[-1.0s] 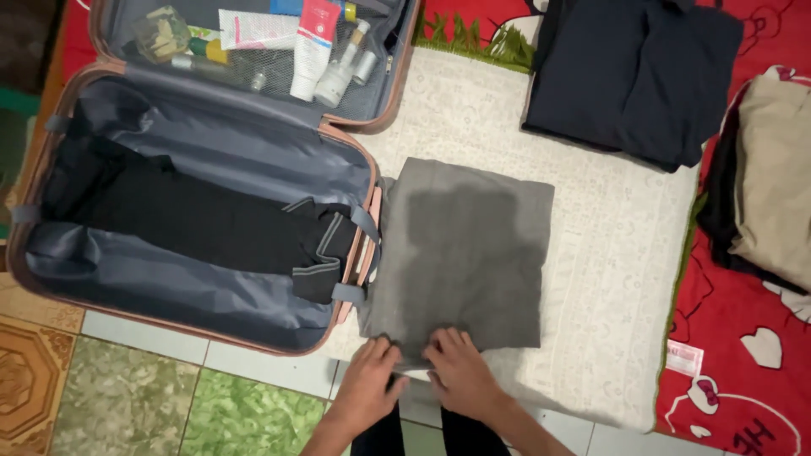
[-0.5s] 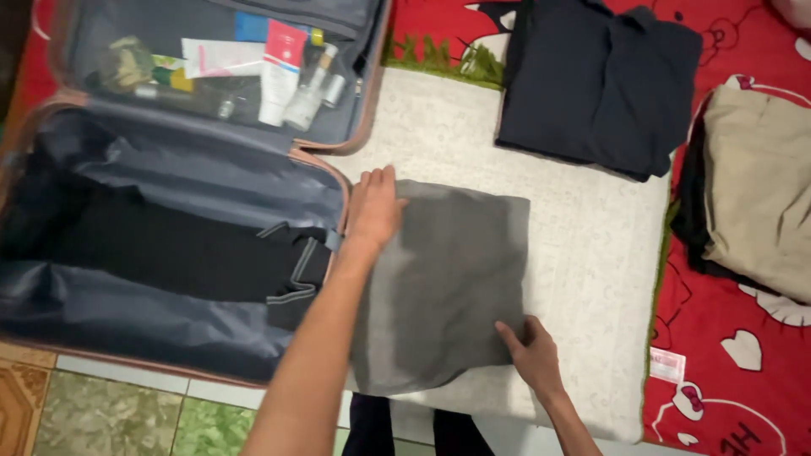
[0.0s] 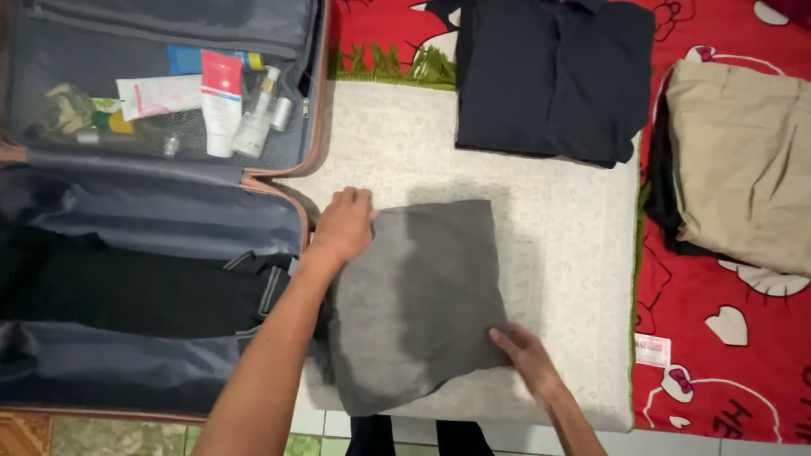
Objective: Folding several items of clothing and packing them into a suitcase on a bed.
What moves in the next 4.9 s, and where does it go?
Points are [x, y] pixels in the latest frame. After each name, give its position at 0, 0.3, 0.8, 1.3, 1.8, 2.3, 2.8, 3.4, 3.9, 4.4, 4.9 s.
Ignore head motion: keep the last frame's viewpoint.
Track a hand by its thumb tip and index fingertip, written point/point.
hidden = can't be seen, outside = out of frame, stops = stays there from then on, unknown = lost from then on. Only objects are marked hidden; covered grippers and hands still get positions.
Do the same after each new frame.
gray printed T-shirt: [418, 301] [417, 297] [457, 284] [530, 235] [502, 264] [487, 262] [505, 261] [519, 257] [511, 258] [490, 257] [489, 267]
left hand: [375, 215]/[365, 200] [409, 254]/[379, 208] [430, 232]/[425, 217] [433, 233]/[442, 213] [426, 235]/[426, 218] [557, 211]/[566, 158] [515, 221]/[538, 195] [517, 244]/[541, 231] [586, 198]/[583, 163] [420, 241]/[405, 241] [412, 297]/[403, 302]
right hand: [493, 332]/[495, 331] [486, 343]/[475, 343] [510, 328]/[510, 309] [589, 330]/[581, 294] [612, 302]/[627, 285] [585, 229]/[612, 218] [615, 225]/[602, 220] [568, 235]/[578, 203] [599, 259]/[568, 245] [562, 258]/[571, 253] [556, 293]/[568, 297]

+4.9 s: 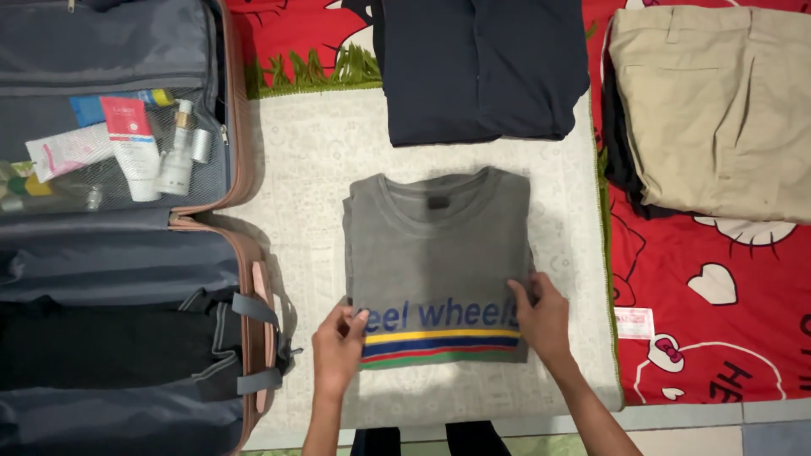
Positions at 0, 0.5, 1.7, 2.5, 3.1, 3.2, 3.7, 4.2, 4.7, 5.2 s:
gray printed T-shirt: [440, 270] [426, 278] [481, 39] [477, 58] [480, 66] [481, 59] [489, 78] [479, 92] [474, 228] [486, 228]
left hand: [366, 314]/[359, 319] [371, 268]/[334, 270] [414, 14]/[405, 17] [413, 4]/[398, 26] [410, 28]/[390, 55] [409, 22]/[393, 49] [414, 55]/[381, 79] [400, 63]/[410, 80] [391, 205]/[402, 208] [393, 234]/[391, 219]
right hand: [511, 285]/[526, 286] [474, 268]/[500, 250] [558, 27]/[570, 10] [562, 34]/[566, 47] [565, 43]/[571, 72] [579, 20]/[557, 54] [584, 41]/[554, 60] [574, 66]/[551, 82] [567, 220]/[538, 242] [571, 282]/[580, 235]

